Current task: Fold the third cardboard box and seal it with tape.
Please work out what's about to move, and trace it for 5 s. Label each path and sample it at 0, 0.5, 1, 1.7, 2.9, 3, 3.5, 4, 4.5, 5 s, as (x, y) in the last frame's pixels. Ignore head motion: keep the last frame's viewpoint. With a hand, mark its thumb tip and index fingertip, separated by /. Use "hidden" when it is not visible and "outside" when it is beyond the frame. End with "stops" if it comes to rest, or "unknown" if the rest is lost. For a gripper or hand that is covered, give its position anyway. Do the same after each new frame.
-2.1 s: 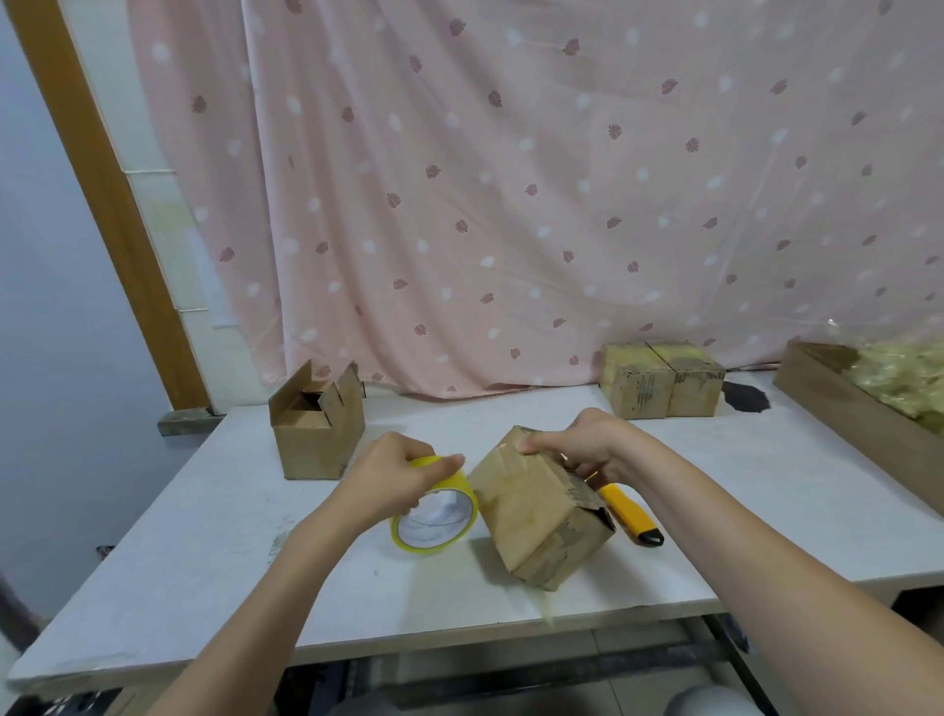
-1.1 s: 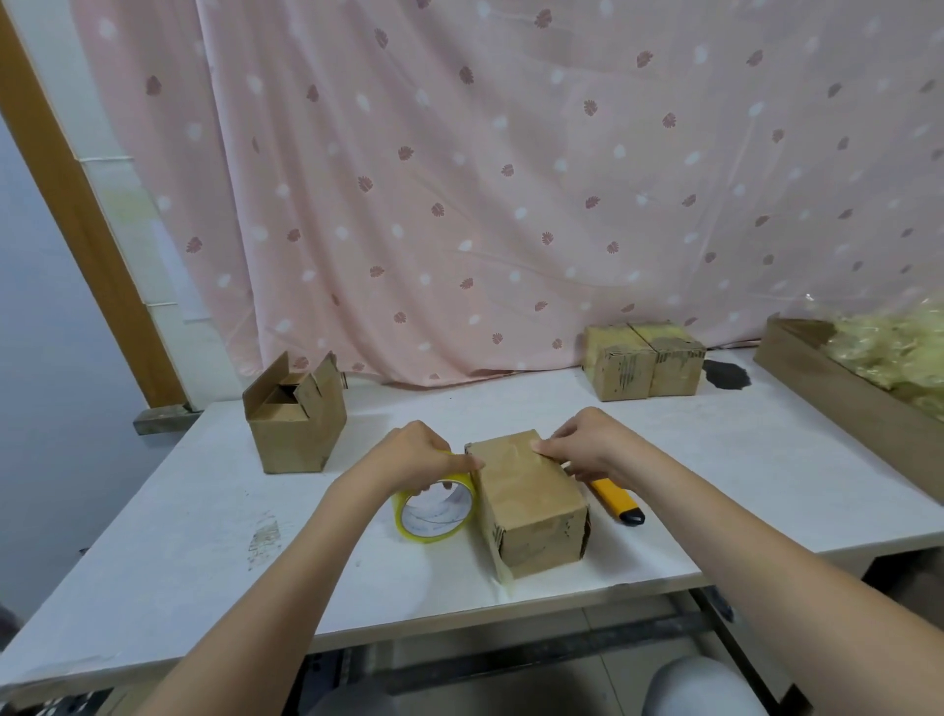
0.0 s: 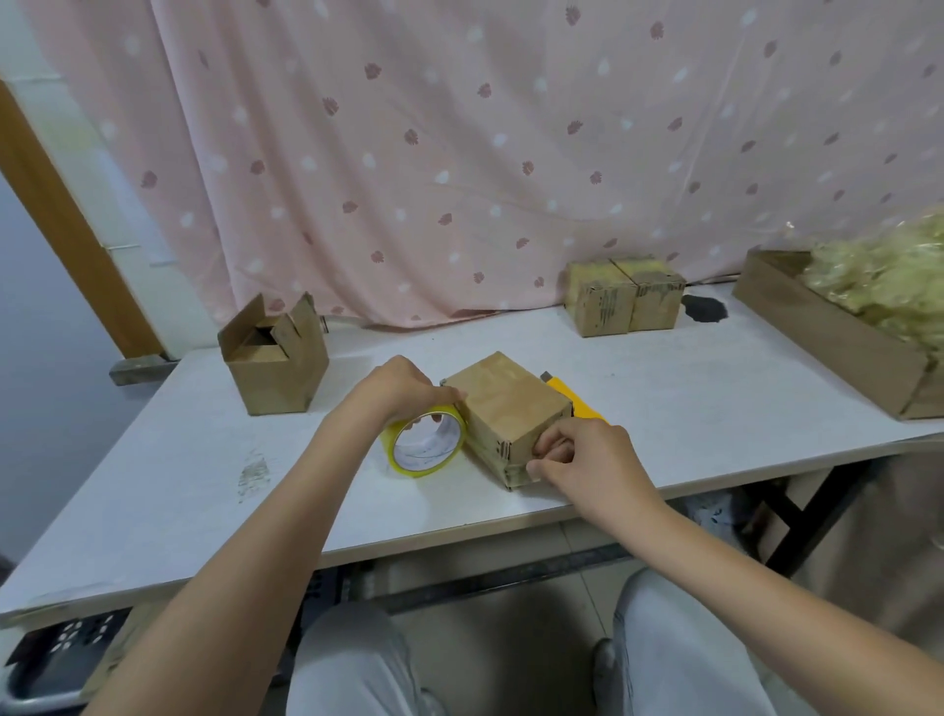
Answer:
small closed cardboard box: (506, 416) (514, 414) (513, 417) (511, 426) (515, 429) (515, 428) (521, 432) (508, 424) stops
yellow tape roll: (423, 438) (423, 424) (424, 423) (432, 431) (419, 444) (420, 442) (418, 441) (399, 416) (386, 417) (399, 436)
left hand: (463, 389)/(431, 416) (469, 388)/(440, 406) (469, 387)/(439, 403) (463, 387)/(422, 394) (464, 399)/(420, 412) (464, 398)/(420, 410) (444, 372)/(401, 402) (424, 365)/(359, 375) (423, 371)/(356, 373) (444, 394)/(376, 388)
right hand: (532, 461)/(535, 460) (545, 441)/(557, 425) (534, 454)/(539, 386) (478, 386)/(473, 368) (499, 368)/(502, 395) (499, 363)/(510, 384) (464, 397)/(503, 384) (467, 378)/(510, 367) (478, 377)/(515, 399) (499, 375)/(520, 404)

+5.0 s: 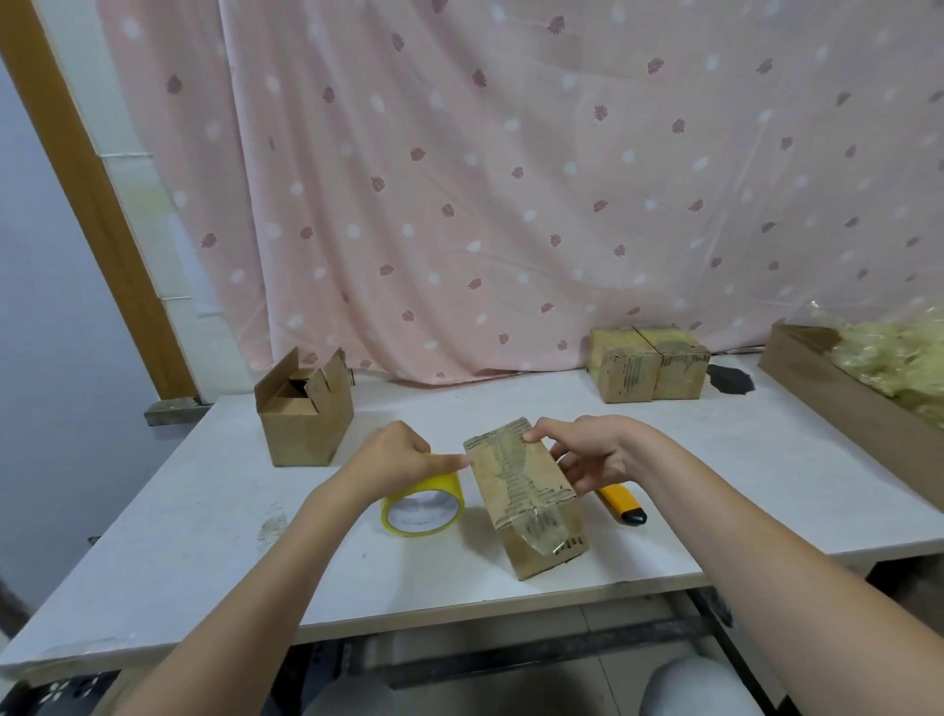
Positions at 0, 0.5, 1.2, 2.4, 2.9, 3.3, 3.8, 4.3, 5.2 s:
small closed cardboard box: (527, 499) (539, 507) (541, 507) (537, 491) (524, 496) (512, 506) (512, 508) (512, 512) (519, 513)
yellow tape roll: (422, 500) (448, 498) (453, 497) (415, 492) (403, 499) (413, 499) (415, 499) (417, 498) (385, 499)
left hand: (468, 459)/(403, 450) (488, 455)/(430, 451) (481, 450)/(431, 458) (444, 445)/(387, 454) (442, 457)/(383, 455) (458, 458)/(398, 454) (459, 459)/(402, 458) (458, 456)/(402, 459) (437, 470)/(377, 467)
right hand: (524, 442)/(543, 473) (504, 451)/(500, 451) (479, 445)/(527, 439) (515, 432)/(551, 440) (521, 438)/(542, 454) (544, 448)/(547, 444) (501, 459)/(511, 460) (493, 453)/(504, 448) (464, 457)/(502, 447)

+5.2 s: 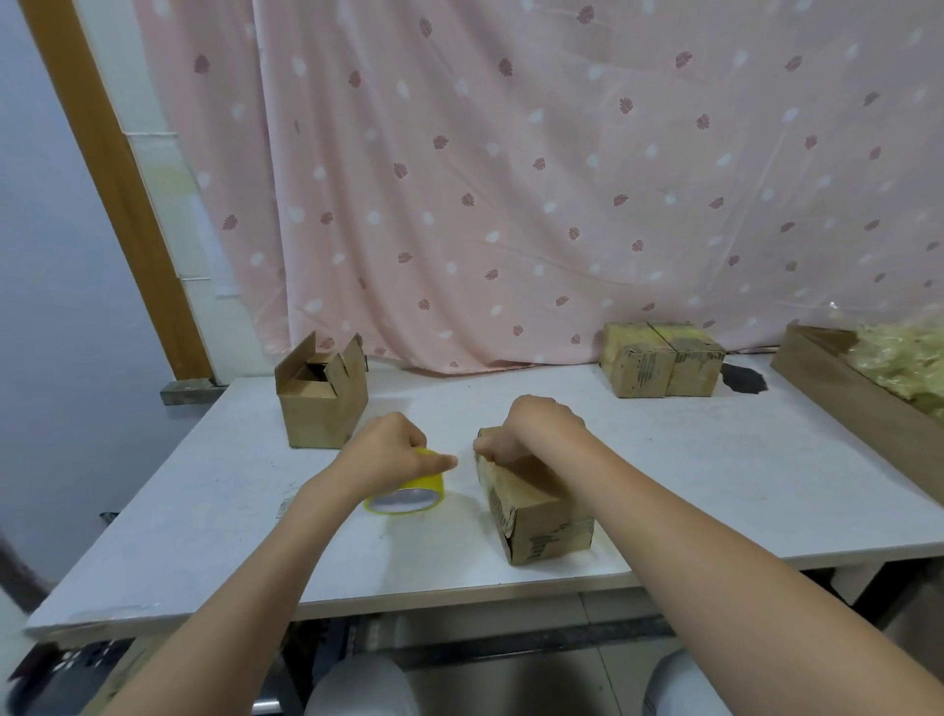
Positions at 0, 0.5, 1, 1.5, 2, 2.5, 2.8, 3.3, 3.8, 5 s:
yellow tape roll: (404, 481) (403, 470) (427, 471) (467, 472) (469, 473) (469, 473) (452, 471) (435, 480) (428, 464) (460, 486)
left hand: (455, 456)/(397, 450) (438, 432)/(385, 437) (456, 432)/(405, 436) (509, 432)/(462, 450) (502, 442)/(464, 448) (489, 414)/(447, 433) (480, 426)/(427, 430) (477, 456)/(430, 458) (452, 421)/(393, 430) (508, 450)/(452, 440)
right hand: (482, 444)/(519, 435) (511, 435)/(543, 446) (536, 432)/(554, 463) (567, 442)/(564, 456) (532, 458)/(540, 427) (508, 444)/(544, 450) (513, 446)/(541, 456) (489, 448)/(531, 443) (499, 435)/(536, 435) (543, 445)/(521, 412)

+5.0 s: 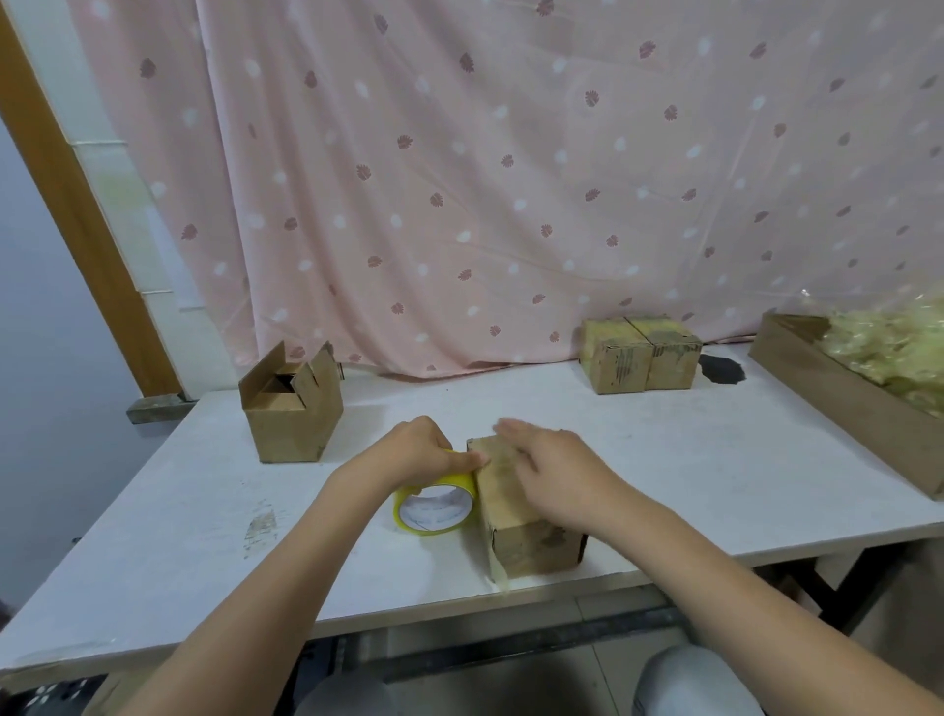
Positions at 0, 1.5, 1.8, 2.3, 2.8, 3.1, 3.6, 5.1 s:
small closed cardboard box: (527, 509) (526, 507) (526, 501) (507, 497) (508, 495) (511, 499) (513, 506) (522, 495)
yellow tape roll: (434, 496) (410, 511) (421, 511) (389, 488) (400, 487) (418, 494) (426, 497) (400, 494)
left hand: (484, 456)/(424, 449) (449, 464)/(391, 469) (441, 451)/(383, 473) (433, 440)/(366, 439) (439, 442)/(370, 436) (463, 457)/(397, 449) (468, 455)/(408, 452) (443, 448)/(381, 452)
right hand: (516, 450)/(494, 417) (463, 457)/(511, 448) (468, 463)/(515, 438) (481, 448)/(508, 452) (500, 446)/(525, 466) (518, 454)/(526, 474) (485, 468)/(480, 442) (477, 444)/(520, 451)

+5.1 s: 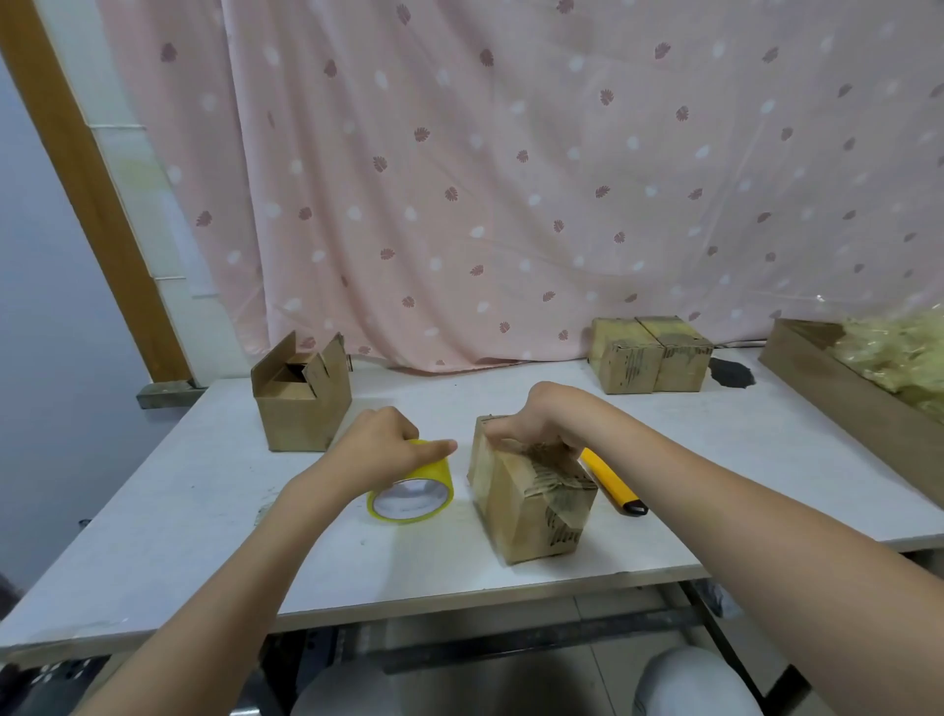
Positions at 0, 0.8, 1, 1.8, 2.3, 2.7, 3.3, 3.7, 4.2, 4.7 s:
small closed cardboard box: (531, 492) (516, 489) (517, 488) (523, 502) (530, 510) (531, 510) (523, 509) (525, 508) (520, 511) (512, 496)
yellow tape roll: (410, 486) (403, 475) (418, 485) (431, 475) (451, 459) (444, 461) (404, 494) (414, 498) (415, 498) (410, 482)
left hand: (453, 442)/(392, 444) (458, 435)/(394, 431) (470, 449)/(416, 463) (491, 447)/(440, 430) (497, 447)/(477, 428) (499, 428)/(456, 442) (460, 466)/(399, 440) (470, 470)/(408, 451) (450, 427)/(408, 461) (441, 433)/(380, 431)
right hand: (488, 439)/(530, 448) (508, 431)/(534, 452) (517, 431)/(541, 456) (548, 448)/(541, 455) (542, 471)/(520, 458) (514, 492)/(513, 443) (511, 491)/(504, 447) (541, 457)/(533, 432) (453, 456)/(510, 443) (466, 452)/(513, 453)

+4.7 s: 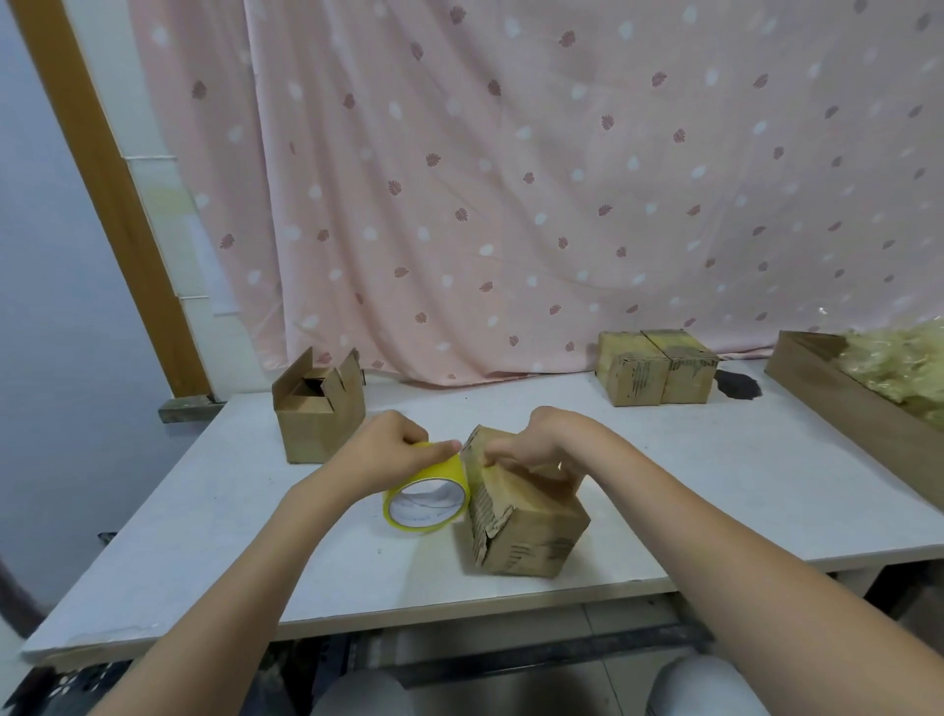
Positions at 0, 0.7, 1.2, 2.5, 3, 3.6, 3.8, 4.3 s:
yellow tape roll: (426, 492) (406, 486) (425, 490) (447, 492) (416, 480) (405, 484) (360, 503) (389, 510)
left hand: (455, 444)/(397, 442) (447, 448)/(387, 439) (468, 453)/(413, 450) (456, 440)/(409, 456) (453, 442)/(393, 441) (439, 451)/(386, 441) (410, 466)/(350, 458) (448, 478)/(386, 466)
right hand: (479, 462)/(524, 463) (517, 449)/(542, 477) (523, 439)/(516, 428) (489, 460)/(529, 467) (498, 452)/(530, 461) (517, 451)/(544, 469) (523, 447)/(550, 467) (549, 472)/(563, 481)

